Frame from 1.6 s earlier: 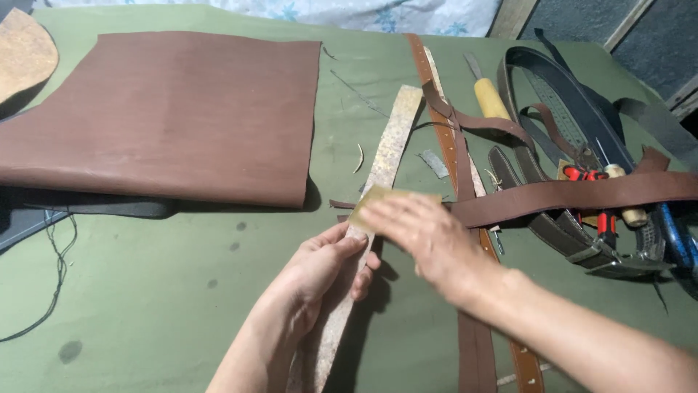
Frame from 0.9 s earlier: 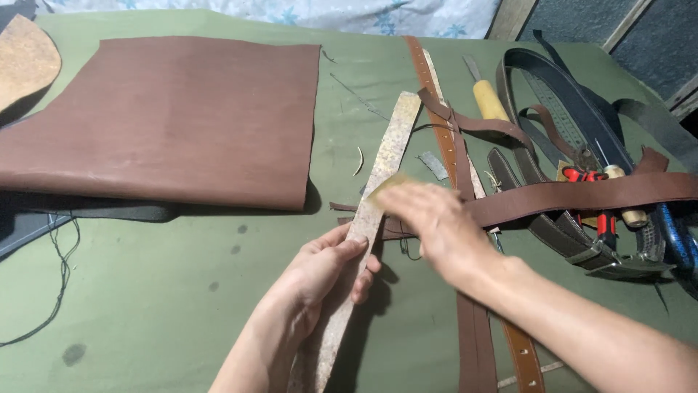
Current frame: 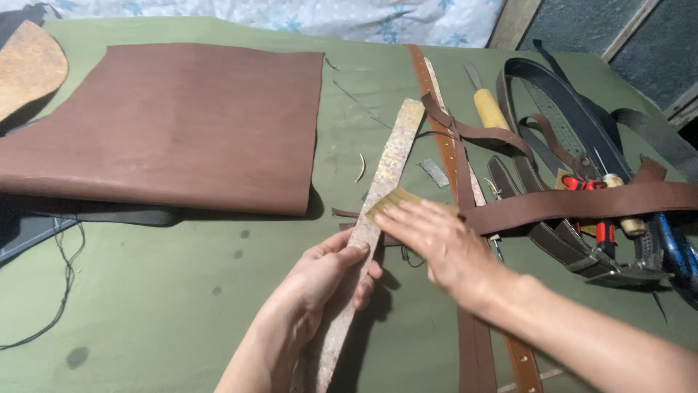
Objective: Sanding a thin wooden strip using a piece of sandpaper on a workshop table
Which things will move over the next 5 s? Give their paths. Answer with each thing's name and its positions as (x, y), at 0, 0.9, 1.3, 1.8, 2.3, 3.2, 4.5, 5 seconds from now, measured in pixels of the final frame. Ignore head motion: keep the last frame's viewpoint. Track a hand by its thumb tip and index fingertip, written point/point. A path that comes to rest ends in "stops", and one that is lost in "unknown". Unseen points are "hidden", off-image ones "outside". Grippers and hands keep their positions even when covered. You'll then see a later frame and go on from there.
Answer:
pale mottled thin strip: (363, 238) (365, 242) (367, 242) (365, 239) (363, 247) (363, 254) (363, 235) (363, 237)
piece of tan sandpaper: (394, 203) (402, 184) (401, 194) (395, 192) (384, 213) (382, 211) (396, 194) (398, 196)
left hand: (364, 247)/(378, 236) (368, 249)/(373, 237) (365, 250)/(381, 250) (367, 247)/(374, 238) (367, 247)/(376, 239) (367, 235)/(378, 247) (365, 245)/(368, 242) (366, 244)/(368, 239)
right hand: (457, 249)/(378, 219) (428, 220)/(393, 181) (450, 243)/(374, 206) (430, 230)/(379, 207) (404, 257)/(352, 230) (413, 277)/(350, 225) (423, 245)/(369, 204) (451, 234)/(381, 208)

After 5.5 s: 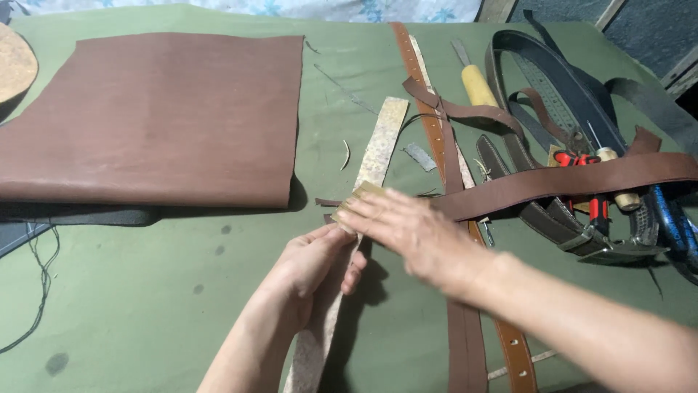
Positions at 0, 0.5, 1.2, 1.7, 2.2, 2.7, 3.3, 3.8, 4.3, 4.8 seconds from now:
pale mottled thin strip: (350, 238) (336, 245) (339, 242) (334, 246) (332, 248) (332, 252) (327, 257) (331, 246) (330, 247) (325, 251)
piece of tan sandpaper: (365, 195) (351, 196) (373, 184) (375, 183) (357, 204) (365, 210) (356, 213) (375, 184) (354, 201) (353, 213)
left hand: (356, 234)/(359, 227) (324, 262)/(333, 249) (338, 249)/(353, 247) (339, 245)/(352, 248) (341, 244)/(353, 249) (342, 247)/(353, 252) (331, 273)/(350, 257) (330, 269)/(347, 251) (330, 269)/(348, 254) (332, 252)/(336, 264)
right hand: (395, 226)/(341, 215) (421, 233)/(329, 211) (415, 218)/(353, 199) (430, 221)/(354, 199) (409, 232)/(331, 229) (417, 269)/(334, 231) (396, 263)/(326, 239) (417, 234)/(344, 202) (345, 227)/(320, 237) (395, 264)/(324, 232)

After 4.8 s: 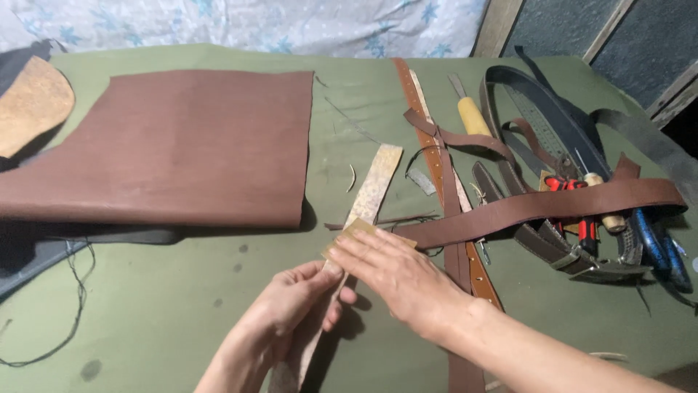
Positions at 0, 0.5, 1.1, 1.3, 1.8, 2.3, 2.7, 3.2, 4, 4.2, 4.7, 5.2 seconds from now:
pale mottled thin strip: (333, 269) (346, 270) (346, 268) (352, 256) (342, 269) (352, 251) (344, 269) (353, 252) (346, 274) (354, 253) (346, 269) (355, 251)
piece of tan sandpaper: (359, 233) (354, 248) (360, 243) (375, 221) (361, 234) (375, 216) (354, 232) (368, 213) (351, 239) (373, 208) (356, 237) (370, 210)
left hand: (339, 269)/(342, 281) (351, 278)/(357, 276) (348, 269)/(352, 285) (347, 272)/(353, 283) (349, 270)/(351, 280) (349, 272)/(353, 280) (351, 269)/(354, 281) (348, 272)/(356, 279) (351, 274)/(358, 281) (347, 276)/(362, 272) (351, 275)/(357, 281) (349, 278)/(363, 276)
right hand: (398, 281)/(332, 250) (411, 266)/(349, 237) (418, 279)/(337, 246) (416, 252)/(350, 225) (417, 268)/(326, 252) (424, 253)/(348, 224) (388, 271)/(327, 245) (431, 254)/(346, 222) (380, 282)/(322, 249) (433, 250)/(351, 218) (427, 276)/(333, 250) (422, 249)/(347, 217)

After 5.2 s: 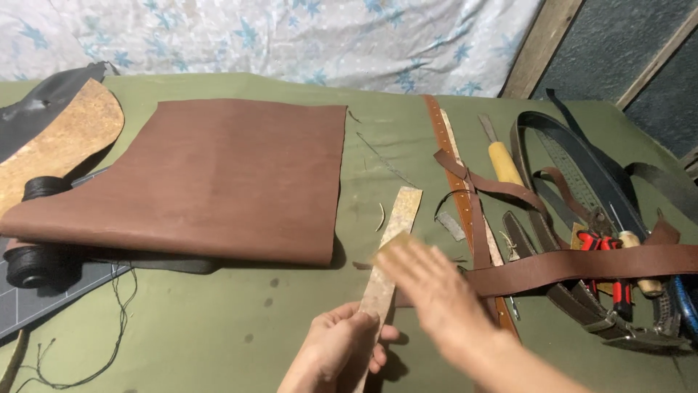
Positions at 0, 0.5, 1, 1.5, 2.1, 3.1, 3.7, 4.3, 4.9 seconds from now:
pale mottled thin strip: (380, 290) (374, 302) (368, 310) (364, 286) (358, 294) stops
piece of tan sandpaper: (397, 250) (380, 264) (377, 277) (379, 244) (364, 259) (372, 249) (380, 251) (378, 265) (376, 254)
left hand: (373, 319)/(387, 317) (373, 315)/(382, 315) (374, 317)/(379, 321) (365, 290)/(377, 282) (364, 309)/(372, 299) (364, 298)/(373, 288) stops
right hand: (447, 293)/(374, 256) (447, 303)/(358, 280) (395, 316)/(356, 284) (424, 289)/(359, 249) (397, 297)/(344, 270) (446, 285)/(351, 266) (442, 288)/(357, 268) (429, 332)/(352, 276) (362, 274)/(350, 273)

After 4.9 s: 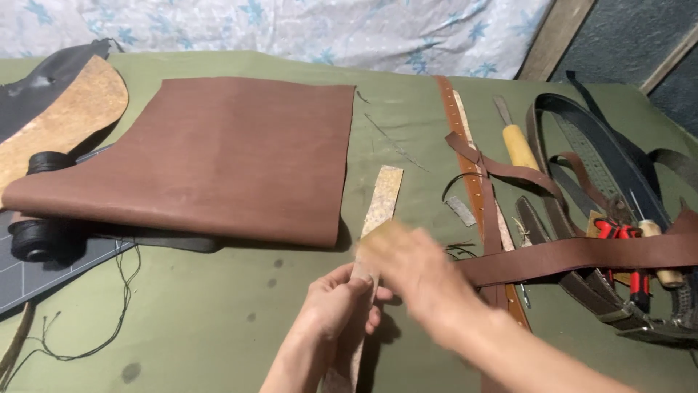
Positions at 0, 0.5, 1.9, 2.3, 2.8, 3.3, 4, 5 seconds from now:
pale mottled thin strip: (364, 275) (364, 273) (401, 281) (404, 282) (398, 282) (393, 287) stops
piece of tan sandpaper: (383, 237) (401, 224) (421, 249) (425, 251) (444, 246) (412, 254) (453, 241) (432, 242)
left hand: (366, 283)/(380, 276) (363, 282)/(377, 279) (400, 291)/(398, 268) (410, 284)/(415, 267) (399, 298)/(399, 266) (398, 295)/(401, 270) (393, 301)/(395, 267) (394, 300)/(395, 266)
right hand: (368, 255)/(357, 256) (461, 272)/(377, 236) (455, 297)/(394, 247) (454, 291)/(397, 246) (496, 296)/(408, 243) (448, 287)/(375, 256) (488, 294)/(420, 241) (475, 294)/(407, 242)

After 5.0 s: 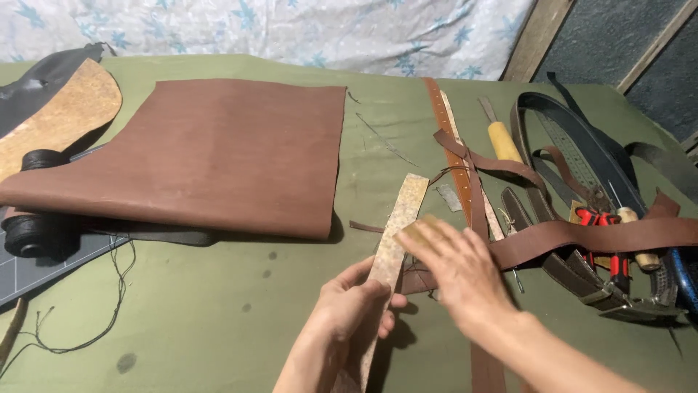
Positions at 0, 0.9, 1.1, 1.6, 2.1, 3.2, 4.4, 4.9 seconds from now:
piece of tan sandpaper: (421, 235) (411, 231) (397, 253) (401, 241) (402, 243) (395, 243) (415, 229) (396, 239)
left hand: (385, 290)/(385, 259) (381, 295)/(385, 259) (387, 283)/(382, 261) (386, 275)/(384, 260) (387, 271)/(381, 280) stops
right hand: (464, 284)/(397, 235) (461, 280)/(390, 240) (461, 301)/(372, 262) (448, 294)/(376, 247) (450, 293)/(376, 251) (431, 282)/(374, 249) (442, 265)/(393, 233) (425, 280)/(373, 247)

